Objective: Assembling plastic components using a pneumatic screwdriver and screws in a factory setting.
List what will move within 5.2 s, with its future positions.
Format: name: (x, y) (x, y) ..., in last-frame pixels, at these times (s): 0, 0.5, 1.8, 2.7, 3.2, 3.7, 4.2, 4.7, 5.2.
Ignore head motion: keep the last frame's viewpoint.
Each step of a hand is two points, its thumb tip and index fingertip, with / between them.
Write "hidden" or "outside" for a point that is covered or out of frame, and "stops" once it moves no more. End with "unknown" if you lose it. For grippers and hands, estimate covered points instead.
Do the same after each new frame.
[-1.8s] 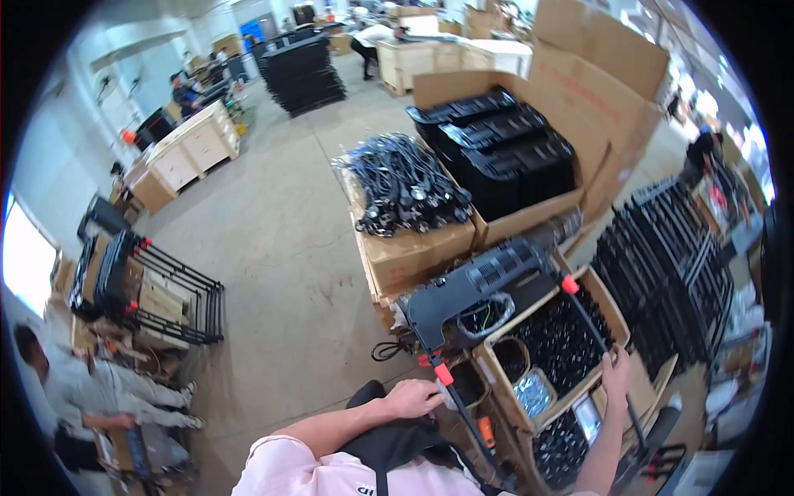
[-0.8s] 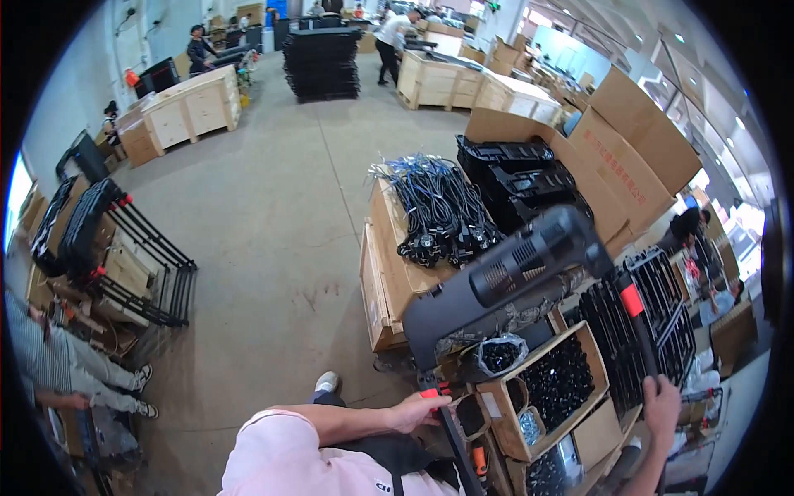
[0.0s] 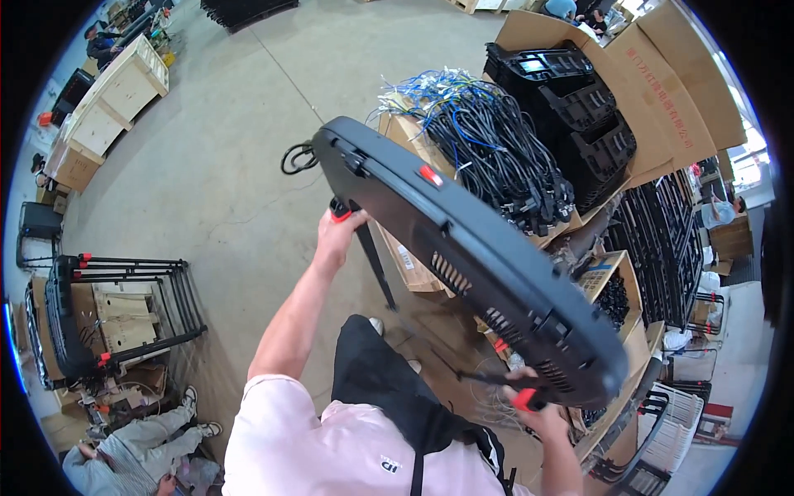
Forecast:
black tube frame with vented plastic cover and power cord: (465, 267) (403, 243) (419, 208) stops
bare black tube frame with red clips: hidden hidden hidden hidden (646, 442) (646, 442) (632, 454) (603, 494) outside
left hand: (363, 211)/(362, 208) (354, 174)/(351, 163) (421, 171)/(429, 180) (383, 201)/(390, 208) (366, 312)/(358, 313) (541, 223)/(535, 230) (458, 367)/(448, 368) (586, 457)/(584, 452) outside
right hand: (510, 394)/(518, 385) (426, 329)/(431, 319) (448, 297)/(462, 287) (444, 314)/(451, 315) (456, 438)/(449, 444) (598, 473)/(595, 473) (614, 473)/(607, 476) outside outside

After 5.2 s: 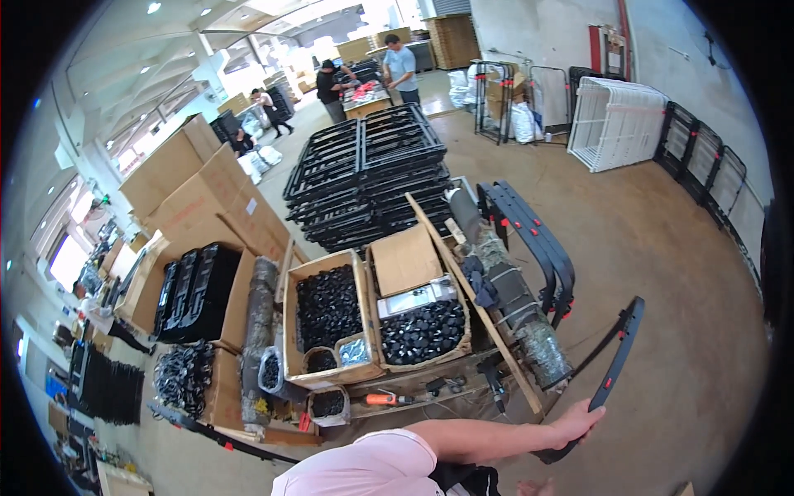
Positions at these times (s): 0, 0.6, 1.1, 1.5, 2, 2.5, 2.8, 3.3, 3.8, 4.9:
bare black tube frame with red clips: (602, 372) (585, 379) (426, 294) (375, 331) (393, 353) stops
black pistol-grip pneumatic screwdriver: (493, 374) (493, 374) (493, 374) (493, 374) (493, 374) (493, 374) (488, 364) (531, 361) (544, 330) (537, 332)
left hand: (605, 408)/(597, 417) (501, 436)/(494, 435) (286, 364)/(292, 364) (252, 388)/(257, 393) (250, 394)/(245, 393) (262, 366)/(262, 364) (369, 351)/(373, 348) (518, 325)/(526, 328) (560, 317)/(559, 326) (557, 322)/(557, 331)
right hand: (558, 474)/(543, 476) (548, 442)/(536, 442) (633, 361)/(623, 366) (515, 332)/(513, 338) (483, 382)/(485, 376) (491, 387)/(508, 377) (483, 386)/(491, 381) (521, 389)/(528, 399) (542, 344)/(546, 363) (537, 356)/(544, 363)

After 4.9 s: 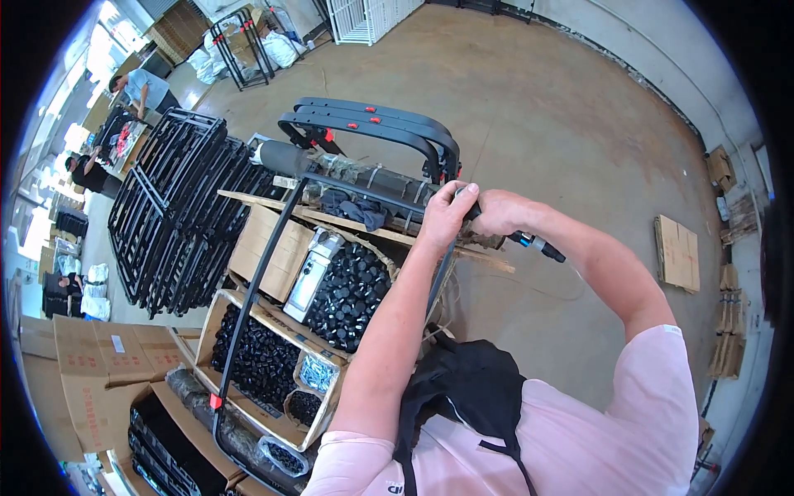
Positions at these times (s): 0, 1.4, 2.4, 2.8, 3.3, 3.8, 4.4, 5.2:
black pistol-grip pneumatic screwdriver: (478, 213) (274, 144) (277, 156) (263, 155) (258, 400) (246, 445) (242, 440) (238, 435)
left hand: (473, 187)/(477, 194) (268, 134)/(280, 138) (269, 144)/(272, 153) (287, 259)/(303, 255) (256, 369)/(286, 359) (254, 419)/(265, 421) (252, 414)/(261, 416) (248, 407)/(258, 416)
right hand: (480, 231)/(488, 231) (287, 157)/(296, 155) (296, 164)/(304, 165) (287, 160)/(293, 160) (306, 373)/(281, 353) (286, 431)/(262, 416) (282, 425)/(262, 410) (277, 420)/(257, 409)

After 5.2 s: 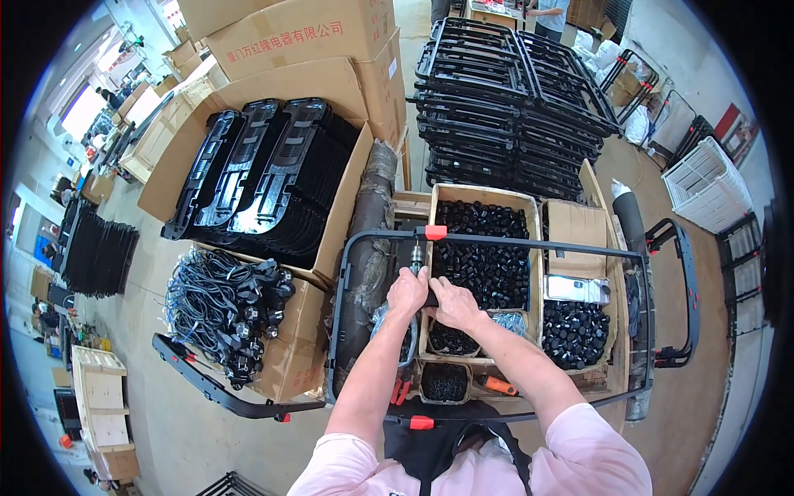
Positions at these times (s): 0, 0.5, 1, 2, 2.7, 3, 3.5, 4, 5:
black pistol-grip pneumatic screwdriver: (421, 281) (418, 283) (419, 291) (434, 288) (434, 284) (435, 282) (435, 285) (436, 290) (424, 462)
left hand: (425, 269)/(408, 279) (424, 273)/(407, 284) (422, 280)/(404, 290) (438, 282)/(419, 287) (440, 277)/(419, 280) (440, 273)/(419, 276) (442, 277)/(420, 278) (444, 281)/(420, 282) (431, 457)/(423, 456)
right hand: (430, 310)/(432, 282) (428, 316)/(429, 292) (427, 323)/(430, 298) (441, 322)/(448, 294) (443, 316)/(451, 283) (444, 314)/(448, 282) (443, 316)/(445, 293) (444, 321)/(447, 299) (438, 483)/(436, 463)

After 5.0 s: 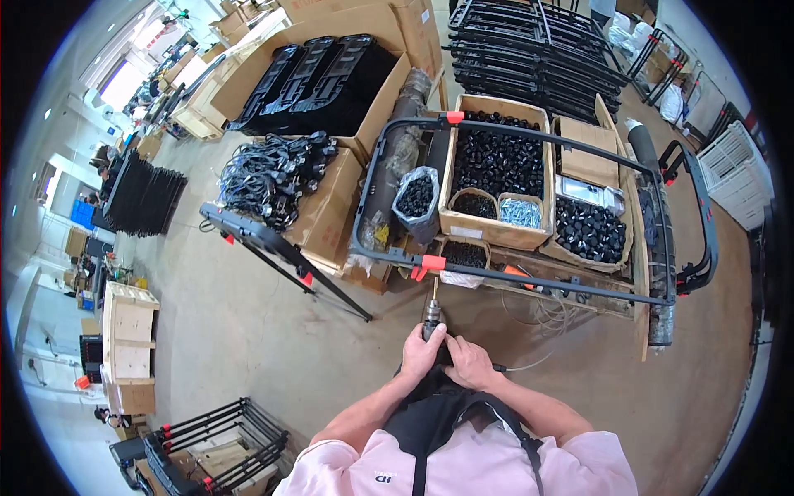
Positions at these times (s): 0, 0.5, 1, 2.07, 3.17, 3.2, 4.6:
black pistol-grip pneumatic screwdriver: (435, 335) (423, 325) (420, 322) (420, 317) (434, 326) stops
left hand: (443, 326)/(436, 332) (421, 306)/(421, 321) (420, 302)/(417, 316) (422, 297)/(418, 309) (436, 310)/(434, 322) (436, 309)/(433, 321) (440, 307)/(436, 316)
right hand: (448, 367)/(447, 336) (428, 352)/(433, 321) (422, 349)/(431, 319) (423, 343)/(428, 325) (438, 356)/(446, 328) stops

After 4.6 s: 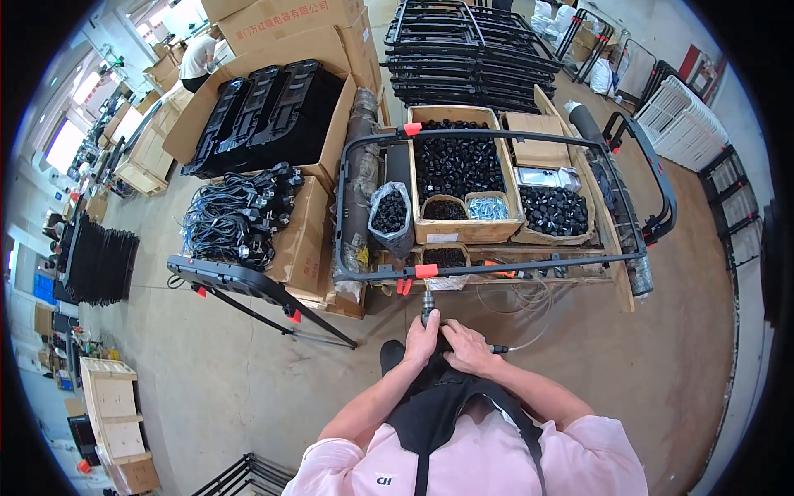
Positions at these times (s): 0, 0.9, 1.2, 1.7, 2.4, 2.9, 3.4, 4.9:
black pistol-grip pneumatic screwdriver: (435, 329) (482, 340) (550, 312) (571, 285) (600, 249) stops
round black threaded foot knob: hidden hidden hidden hidden hidden (572, 219) (618, 235) (637, 264)
left hand: (435, 312)/(431, 322) (472, 336)/(465, 333) (527, 274)/(526, 272) (527, 226)/(529, 216) (581, 149)/(577, 149) (586, 143)/(585, 138) (589, 145)/(591, 142) (594, 143)/(594, 143)
right hand: (447, 354)/(445, 333) (485, 362)/(493, 339) (551, 323)/(563, 307) (572, 289)/(581, 276) (563, 236)/(563, 235) (573, 233)/(571, 225) (619, 243)/(619, 233) (635, 267)/(638, 263)

